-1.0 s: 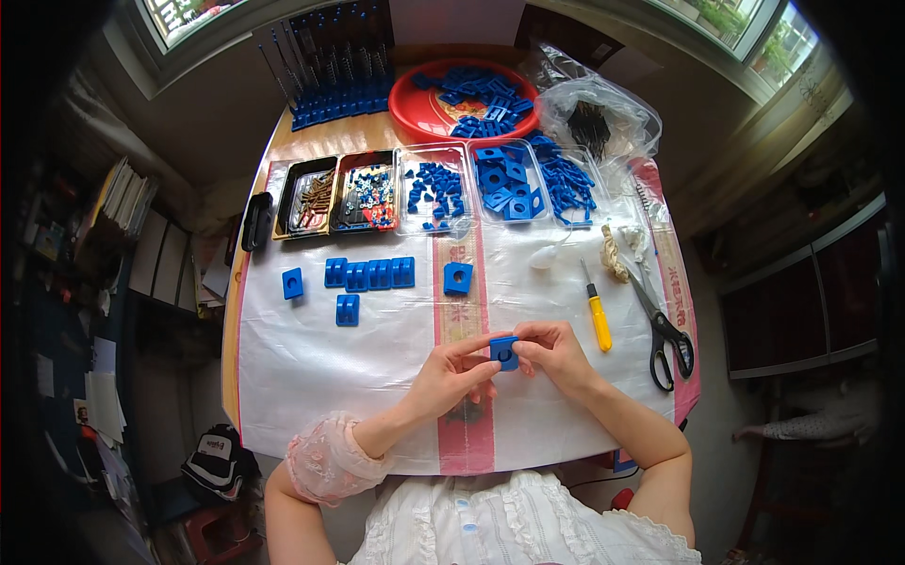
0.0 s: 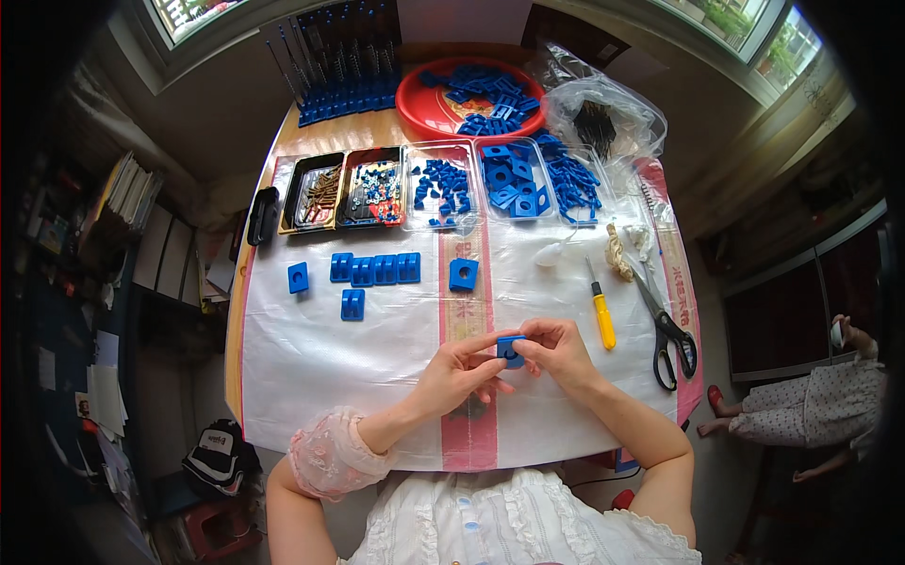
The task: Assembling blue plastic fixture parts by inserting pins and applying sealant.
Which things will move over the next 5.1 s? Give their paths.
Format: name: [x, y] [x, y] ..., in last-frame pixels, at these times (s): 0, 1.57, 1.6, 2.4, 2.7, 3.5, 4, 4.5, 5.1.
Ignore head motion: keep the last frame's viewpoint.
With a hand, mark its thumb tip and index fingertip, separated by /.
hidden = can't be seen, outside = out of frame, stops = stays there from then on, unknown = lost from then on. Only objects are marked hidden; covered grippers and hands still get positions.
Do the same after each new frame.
blue square plastic block with round hole: [511, 352] [489, 322] [485, 318] [270, 281] [264, 277] [510, 343] [508, 348] [509, 352] [510, 361]
left hand: [502, 364]/[514, 331] [484, 340]/[491, 308] [478, 335]/[483, 300] [264, 286]/[265, 283] [261, 286]/[262, 272] [502, 355]/[501, 331] [505, 366]/[503, 336] [505, 371]/[504, 343] [506, 376]/[508, 352]
right hand: [515, 345]/[512, 345] [537, 325]/[515, 326] [537, 324]/[515, 326] [525, 332]/[511, 326] [524, 333]/[510, 329] [516, 345]/[514, 343] [516, 348]/[516, 346] [513, 352]/[515, 351] [509, 357]/[513, 357]

